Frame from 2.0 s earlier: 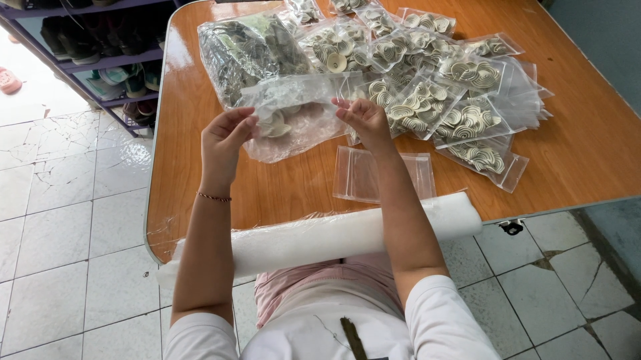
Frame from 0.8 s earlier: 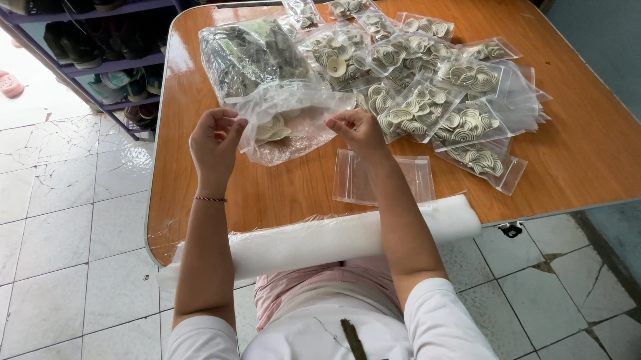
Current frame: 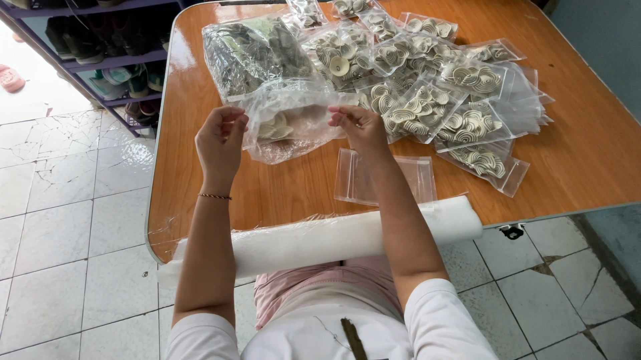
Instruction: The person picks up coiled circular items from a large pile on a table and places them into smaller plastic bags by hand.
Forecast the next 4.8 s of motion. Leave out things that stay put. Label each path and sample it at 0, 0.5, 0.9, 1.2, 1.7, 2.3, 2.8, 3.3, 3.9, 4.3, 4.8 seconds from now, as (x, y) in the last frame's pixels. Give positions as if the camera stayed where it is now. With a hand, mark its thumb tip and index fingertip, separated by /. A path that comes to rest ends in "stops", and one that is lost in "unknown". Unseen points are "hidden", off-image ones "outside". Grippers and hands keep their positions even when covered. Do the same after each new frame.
small clear zip bag: (292, 103) (294, 113) (294, 116) (295, 123) (293, 126) (295, 129) (300, 140) (294, 137) (299, 131) stops
left hand: (244, 116)/(242, 113) (239, 119)/(241, 105) (246, 125)/(246, 120) (238, 121)/(240, 116) (242, 115)/(227, 96) (233, 117)/(237, 116) (251, 141)/(247, 131) (246, 126)/(246, 121) (262, 127)/(258, 122) (256, 124)/(256, 125) (268, 135)/(255, 122)
right hand: (333, 117)/(331, 115) (338, 122)/(341, 125) (341, 125)/(340, 127) (339, 130)/(338, 134) (340, 128)/(324, 127) (346, 129)/(330, 120) (351, 130)/(331, 126) (352, 132)/(333, 128) (356, 125)/(335, 122) (355, 133)/(334, 119) (360, 136)/(336, 112)

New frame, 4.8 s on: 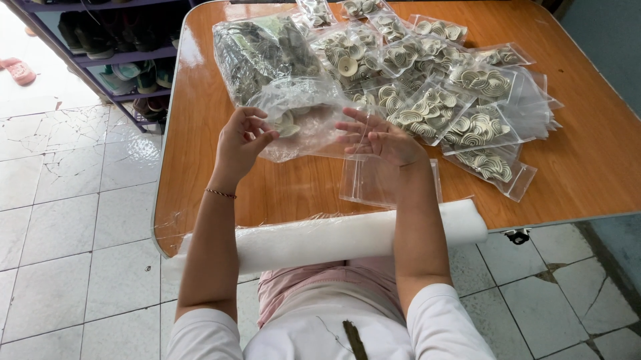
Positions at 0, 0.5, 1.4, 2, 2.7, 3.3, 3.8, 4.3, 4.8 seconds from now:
small clear zip bag: (312, 132) (314, 142) (286, 175) (281, 180) stops
left hand: (277, 133)/(265, 120) (285, 130)/(247, 90) (334, 196)/(327, 136) (333, 184)/(316, 147) (328, 184)/(314, 161) (336, 189)/(314, 150) stops
right hand: (369, 137)/(345, 112) (375, 132)/(339, 117) (338, 125)/(308, 158) (330, 134)/(330, 152) (319, 139)/(315, 134) (318, 145)/(314, 133) (317, 136)/(314, 124) (303, 121)/(294, 112) (314, 120)/(311, 116)

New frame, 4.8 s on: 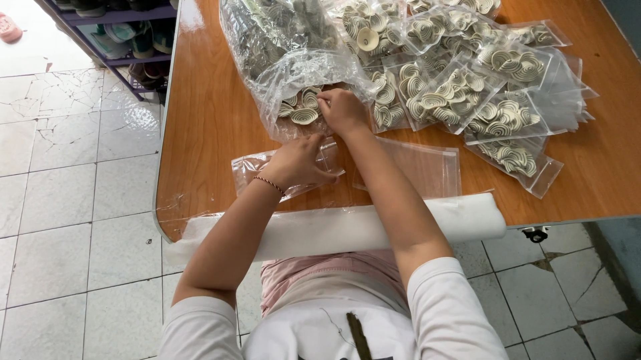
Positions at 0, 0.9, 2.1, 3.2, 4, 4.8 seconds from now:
small clear zip bag: (283, 168) (287, 167) (287, 167) (287, 164) (282, 157) (301, 147)
cream disc with small spiral: (311, 97) (329, 99) (326, 111) (329, 99) (328, 105) (322, 123)
left hand: (339, 185)/(323, 141) (341, 182)/(322, 138) (343, 180)/(325, 133) (345, 173)/(321, 134) (337, 151)/(300, 90) (343, 148)/(302, 79)
right hand: (320, 101)/(317, 97) (335, 105)/(342, 93) (334, 110)/(336, 105) (343, 99)/(347, 95) (342, 105)/(340, 93) (334, 109)/(332, 103)

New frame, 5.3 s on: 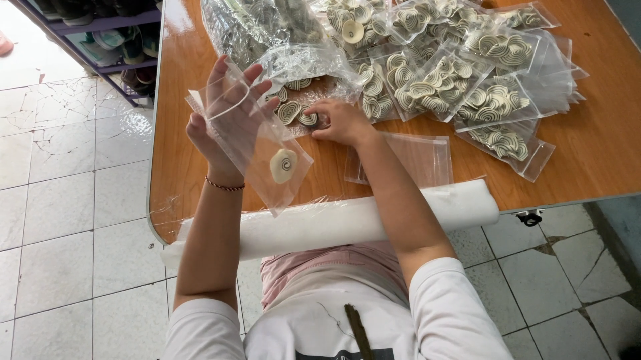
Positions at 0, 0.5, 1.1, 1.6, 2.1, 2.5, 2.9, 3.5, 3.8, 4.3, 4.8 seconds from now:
small clear zip bag: (254, 140) (263, 140) (275, 133) (277, 134) (282, 134) (286, 134) (273, 132) (301, 119) (288, 117) (262, 109) (264, 115)
cream disc with small spiral: (283, 165) (282, 162) (274, 157) (274, 166) hidden hidden hidden (299, 147) (285, 147) (260, 143) (259, 144)
dark-edged spiral disc: (309, 118) (311, 112) (315, 105) (327, 76) (298, 82) (285, 124) (274, 162) (313, 136) (298, 139) (275, 136) (274, 139)
left hand: (197, 113)/(226, 61) (238, 118)/(239, 66) (281, 129)/(248, 70) (297, 136)/(255, 70) (308, 137)/(267, 74) (315, 138)/(271, 76) (298, 117)/(237, 67) (268, 100)/(249, 72) (241, 88)/(251, 84) (214, 88)/(225, 85) (221, 90)/(235, 87)
right hand: (312, 137)/(305, 116) (318, 107)/(318, 102) (324, 92)/(323, 90) (347, 62)/(347, 60) (307, 60)/(305, 56) (298, 107)/(301, 107) (299, 158)/(300, 131) (327, 116)/(319, 112) (313, 126)/(305, 118) (313, 121)/(308, 112) (307, 123)/(307, 122)

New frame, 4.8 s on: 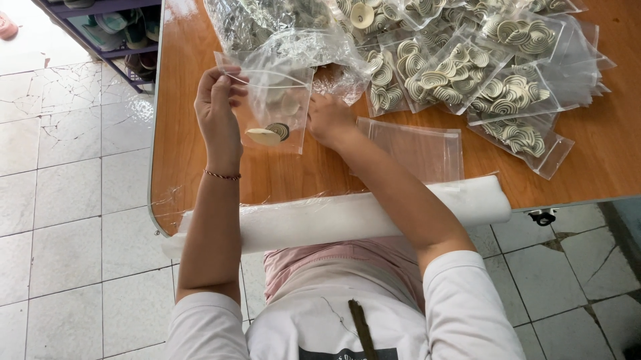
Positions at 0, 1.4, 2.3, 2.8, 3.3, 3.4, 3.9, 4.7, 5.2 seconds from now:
small clear zip bag: (268, 105) (290, 114) (301, 132) (292, 119) (254, 120) (253, 120) (261, 117) (287, 128) (306, 137)
cream disc with small spiral: (263, 136) (278, 145) (276, 160) (270, 152) (255, 149) (254, 149) (257, 145) (270, 156) (282, 168)
dark-edged spiral disc: (278, 131) (294, 138) (295, 157) (293, 149) hidden hidden hidden (292, 154) (304, 167)
striped spiral disc: hidden (355, 70) (319, 102) (281, 139) (262, 146) (261, 146) (264, 139) (279, 142) (296, 153)
curved striped spiral piece: hidden hidden hidden hidden hidden hidden hidden (315, 107) (345, 62)
left hand: (224, 79)/(238, 75) (246, 84)/(262, 81) (265, 90)/(280, 86) (248, 84)/(262, 82) (218, 88)/(227, 93) (219, 89)/(227, 95) (224, 83)/(232, 88) (244, 84)/(257, 81) (272, 91)/(285, 89)
right hand: (314, 113)/(313, 112) (371, 57)/(368, 54) (318, 78)/(316, 75) (340, 65)/(336, 64) (306, 111)/(302, 108) (296, 111)/(291, 101) (281, 111)/(284, 104) (315, 104)/(318, 98) (360, 60)/(359, 52)

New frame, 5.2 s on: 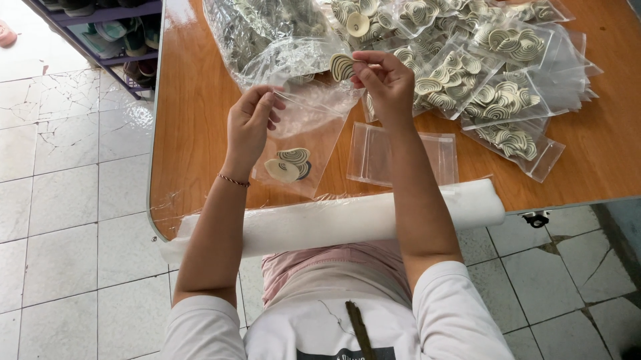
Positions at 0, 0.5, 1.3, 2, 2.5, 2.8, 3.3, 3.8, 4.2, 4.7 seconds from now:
small clear zip bag: (303, 140) (305, 140) (302, 139) (298, 106) (295, 92) (292, 90) (293, 86) (296, 84) (298, 82) (300, 90)
cream disc with small spiral: (280, 171) (283, 171) (285, 171) (305, 139) (315, 135) (316, 133) (318, 131) (321, 130) (321, 128) (330, 135)
dark-edged spiral disc: (301, 170) (304, 170) (307, 165) (321, 123) (329, 119) hidden hidden hidden hidden hidden
striped spiral disc: (293, 156) (296, 156) (297, 154) (302, 122) (311, 115) (311, 115) (310, 117) (313, 117) (314, 113) (324, 117)
curved striped spiral piece: (342, 67) (330, 91) (306, 136) (296, 104) (293, 104) (289, 106) (294, 111) (296, 113) (298, 108) (309, 118)
left hand: (270, 95)/(283, 93) (281, 100)/(288, 90) (291, 107)/(287, 89) (277, 95)/(273, 76) (309, 117)/(303, 92) (305, 113)/(302, 94) (288, 99)/(291, 89) (290, 101)/(285, 79) (291, 101)/(283, 84) (301, 116)/(287, 81)
right hand: (356, 66)/(355, 58) (342, 80)/(344, 74) (338, 87)/(336, 69) (317, 104)/(312, 103) (316, 98)/(312, 96) (314, 99)/(312, 96) (318, 95)/(316, 96) (320, 93)/(317, 92) (322, 87)/(316, 86) (324, 86)/(318, 87)

